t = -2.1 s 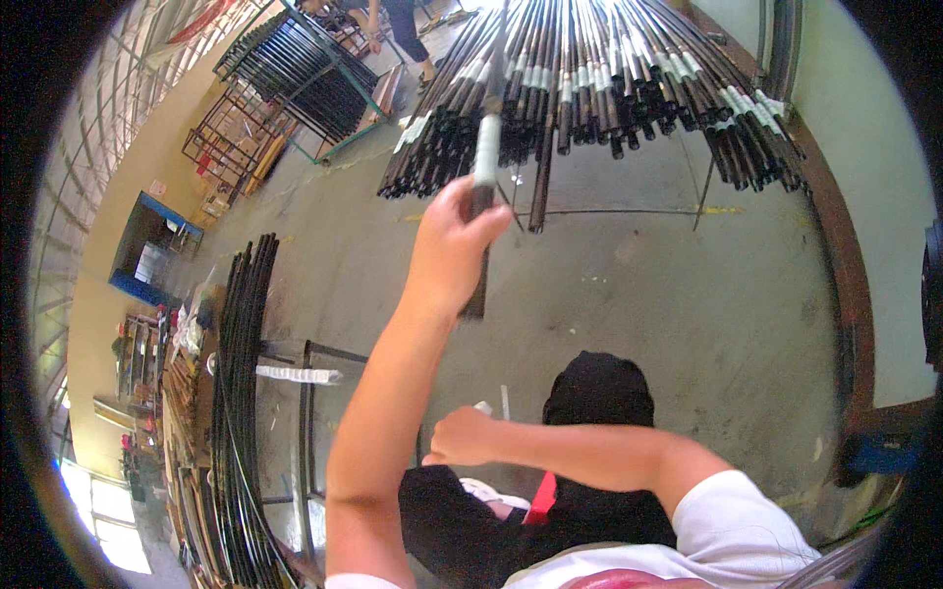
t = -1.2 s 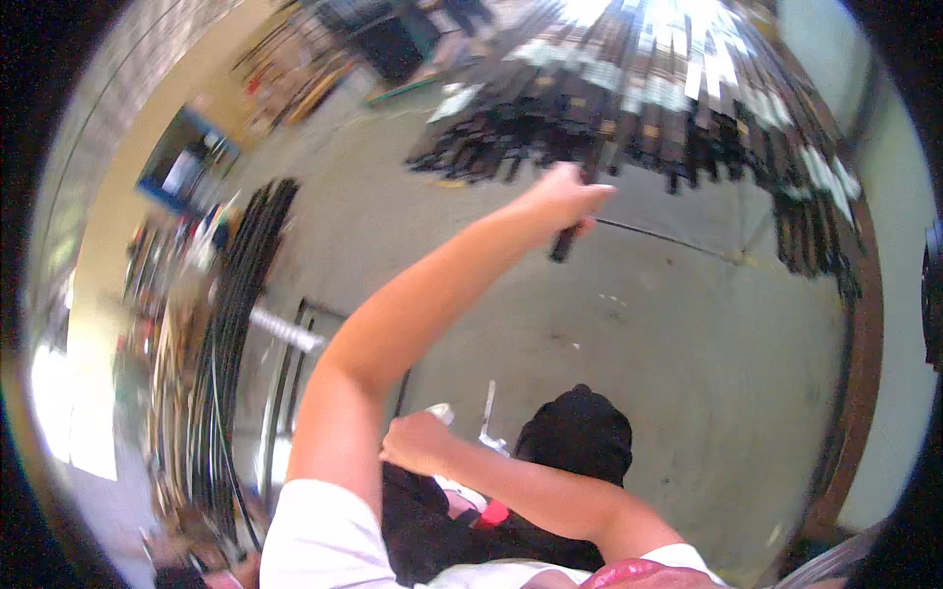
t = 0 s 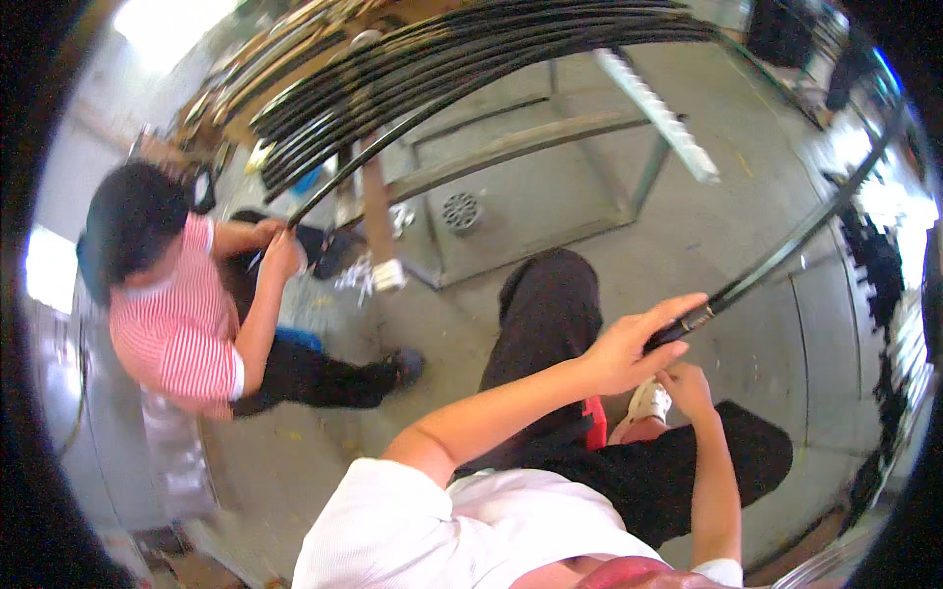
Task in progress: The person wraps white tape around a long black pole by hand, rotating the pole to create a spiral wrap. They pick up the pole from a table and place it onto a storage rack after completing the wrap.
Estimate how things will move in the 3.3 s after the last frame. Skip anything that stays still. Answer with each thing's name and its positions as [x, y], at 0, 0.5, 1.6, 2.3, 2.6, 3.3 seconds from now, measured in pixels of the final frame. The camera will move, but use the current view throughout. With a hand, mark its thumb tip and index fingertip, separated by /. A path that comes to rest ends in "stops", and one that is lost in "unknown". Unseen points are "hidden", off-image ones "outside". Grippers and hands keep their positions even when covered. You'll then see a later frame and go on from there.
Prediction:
long black pole with gold markings: [788, 247] [747, 263] [754, 210] [725, 217] [694, 227] [684, 239]
roll of white tape: hidden hidden [718, 319] [713, 334] [677, 333] [675, 363]
left hand: [680, 350]/[693, 300] [682, 353]/[683, 330] [693, 309]/[710, 281] [699, 331]/[697, 310] [676, 322]/[667, 311] [665, 341]/[647, 333]
right hand: [658, 374]/[663, 380] [630, 389]/[636, 380] [729, 333]/[734, 289] [708, 372]/[721, 316] [691, 348]/[690, 317] [670, 353]/[676, 363]

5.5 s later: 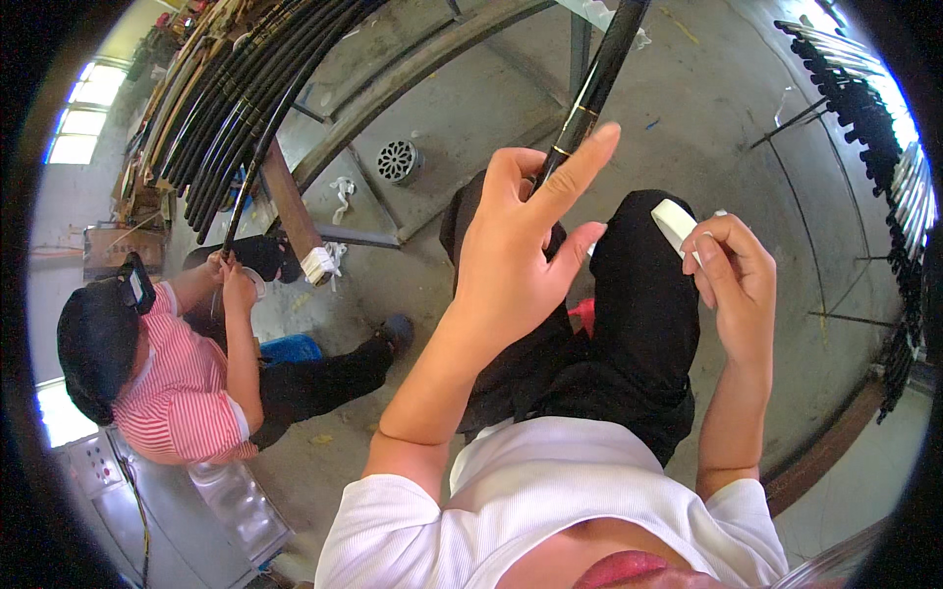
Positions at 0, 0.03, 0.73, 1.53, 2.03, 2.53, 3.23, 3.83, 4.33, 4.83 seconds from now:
long black pole with gold markings: [592, 96] [594, 97] [572, 106] [648, 129] [670, 136] [668, 138] [693, 165] [685, 179] [683, 174] [648, 173]
roll of white tape: [684, 231] [682, 229] [642, 254] [680, 251] [690, 257] [701, 264] [710, 280] [713, 282] [711, 279] [703, 279]
left hand: [598, 226]/[602, 150] [605, 236]/[608, 166] [639, 257]/[629, 195] [601, 282]/[586, 204] [613, 290]/[628, 228] [610, 286]/[612, 220] [618, 311]/[640, 246] [622, 325]/[629, 249] [620, 325]/[625, 248] [635, 357]/[584, 261]
right hand: [701, 241]/[691, 246] [697, 243]/[687, 242] [656, 264]/[653, 234] [639, 235]/[656, 241] [648, 236]/[664, 251] [671, 254]/[680, 257] [674, 264]/[692, 281] [679, 263]/[695, 284] [674, 265]/[696, 283] [698, 265]/[706, 272]

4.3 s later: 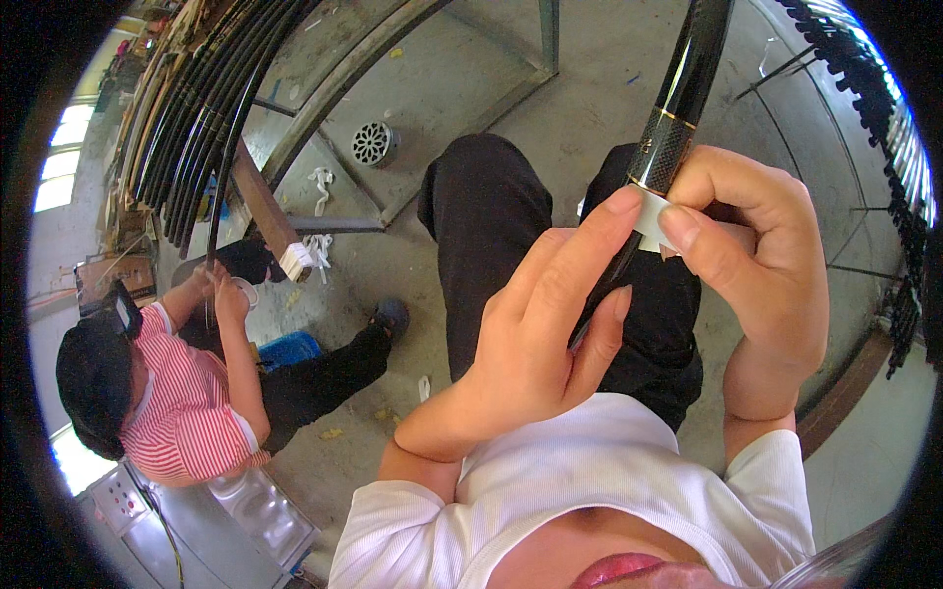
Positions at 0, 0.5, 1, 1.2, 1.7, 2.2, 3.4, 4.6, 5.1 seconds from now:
long black pole with gold markings: [675, 118] [635, 120] [631, 142] [631, 146] [636, 169] [632, 172] [619, 175] [731, 116] [729, 109]
roll of white tape: [719, 236] [707, 236] [738, 261] [744, 260] [746, 269] [725, 273] [673, 253] [630, 212] [626, 212]
left hand: [618, 293]/[616, 205] [637, 328]/[571, 224] [612, 317]/[585, 267] [616, 306]/[585, 265] [619, 310]/[595, 271] [605, 320]/[602, 274] [606, 312]/[586, 252] [631, 283]/[615, 249] [603, 267]/[635, 262]
right hand: [675, 222]/[701, 241] [701, 220]/[709, 228] [732, 253]/[752, 265] [737, 256]/[759, 272] [741, 259]/[766, 278] [724, 261]/[752, 282] [664, 233]/[691, 252] [670, 214]/[650, 180] [670, 209]/[651, 177]

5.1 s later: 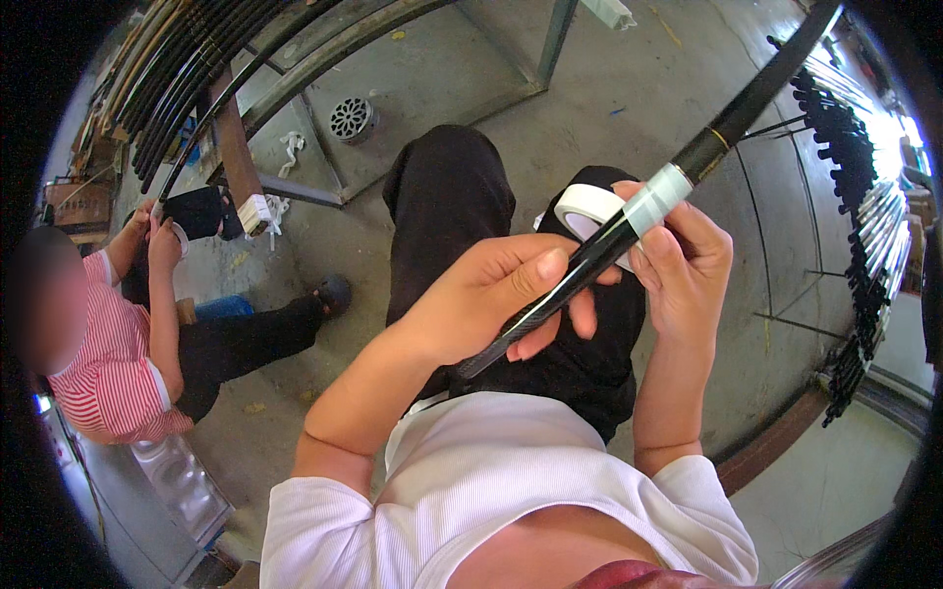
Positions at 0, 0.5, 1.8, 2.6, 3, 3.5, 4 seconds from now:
long black pole with gold markings: [715, 143] [719, 148] [711, 132] [699, 143] [698, 144] [704, 158] [661, 167]
roll of white tape: [595, 219] [609, 211] [615, 208] [606, 217] [609, 221] [621, 230] [618, 251]
left hand: [569, 262]/[595, 269] [594, 304]/[564, 244] [601, 262]/[599, 244] [608, 291]/[584, 233] [621, 302]/[588, 244] [585, 273]/[602, 256] [586, 280]/[575, 256]
right hand: [638, 224]/[626, 192] [648, 228]/[634, 192] [642, 217]/[626, 189] [639, 216]/[624, 190] [638, 233]/[629, 197] [630, 256]/[619, 218] [615, 227]/[611, 230]

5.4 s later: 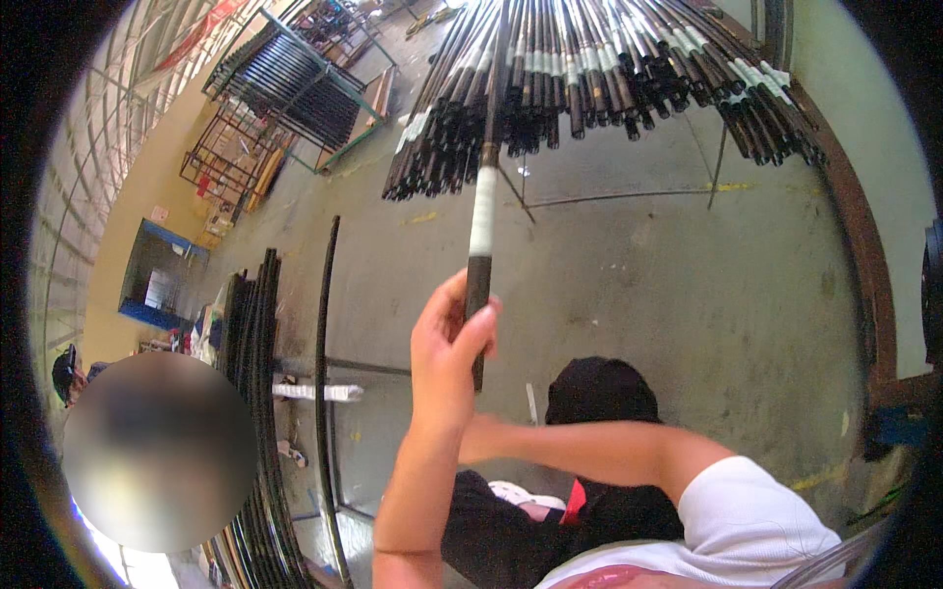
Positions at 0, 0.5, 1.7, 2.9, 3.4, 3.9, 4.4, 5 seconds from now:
long black pole with gold markings: [491, 147] [549, 38] hidden hidden hidden hidden hidden hidden
roll of white tape: hidden hidden [459, 460] [350, 390] [339, 395] stops
left hand: [492, 309]/[484, 275] [561, 104]/[527, 82] [461, 467]/[438, 453] [362, 404]/[354, 407] [334, 477]/[337, 433] outside [417, 465]/[396, 448] [619, 453]/[619, 449]
right hand: [437, 457]/[428, 447] [413, 431]/[402, 417] [444, 461]/[434, 458] [418, 406]/[424, 396] [432, 423]/[437, 412] [445, 448]/[444, 437] [483, 443]/[478, 429] [546, 460]/[542, 453]

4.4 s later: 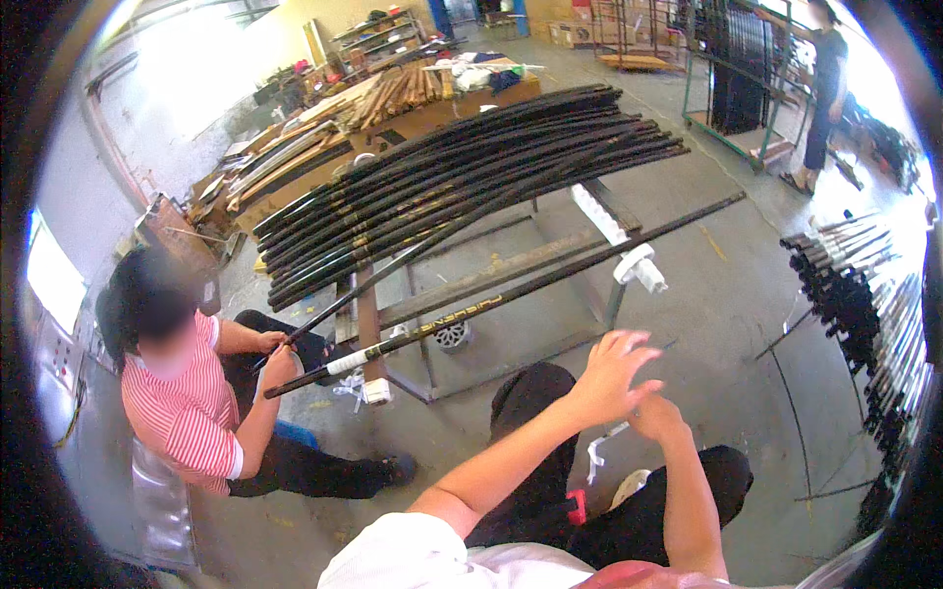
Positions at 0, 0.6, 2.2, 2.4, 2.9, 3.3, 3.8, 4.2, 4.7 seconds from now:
left hand: [652, 385]/[660, 359] [603, 519]/[603, 518] [587, 508]/[587, 504] [588, 495]/[588, 484] [575, 380]/[577, 365] [574, 394]/[576, 375] [585, 395]/[588, 376] stops
right hand: [628, 414]/[632, 402] [593, 465]/[593, 457] [576, 469]/[578, 469] [588, 461]/[590, 461] [564, 491]/[564, 489] stops

